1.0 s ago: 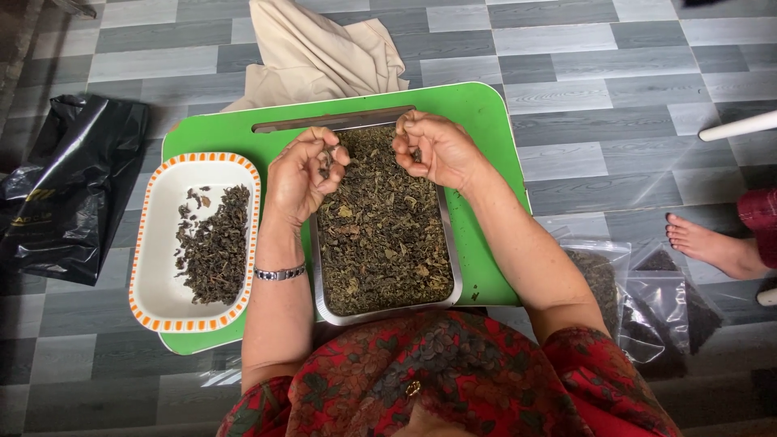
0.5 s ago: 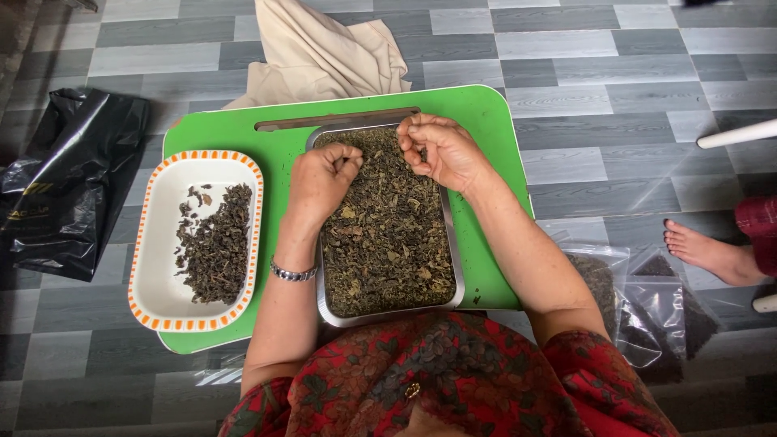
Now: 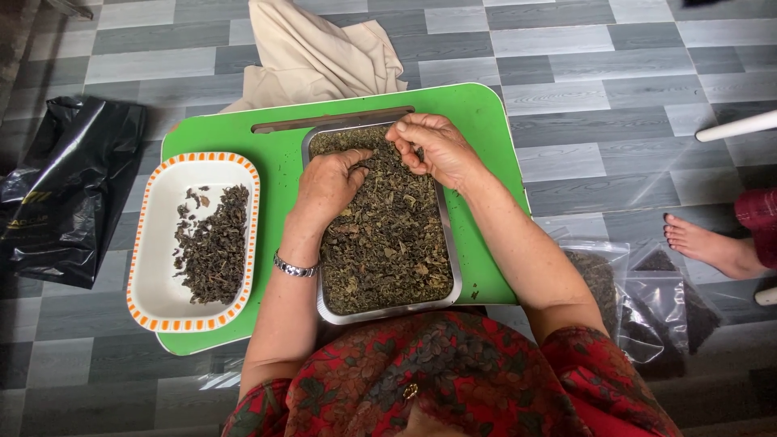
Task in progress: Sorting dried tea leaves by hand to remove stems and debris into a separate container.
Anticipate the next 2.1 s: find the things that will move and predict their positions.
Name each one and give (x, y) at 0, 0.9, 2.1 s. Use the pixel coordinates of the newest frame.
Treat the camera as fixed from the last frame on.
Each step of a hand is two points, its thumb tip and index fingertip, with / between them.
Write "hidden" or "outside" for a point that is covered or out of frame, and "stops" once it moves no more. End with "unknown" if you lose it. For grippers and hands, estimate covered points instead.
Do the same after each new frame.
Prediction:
left hand: (364, 170)/(373, 157) (316, 124)/(325, 136) (329, 138)/(338, 133)
right hand: (397, 125)/(392, 134) (392, 154)/(389, 154) (401, 183)/(396, 171)

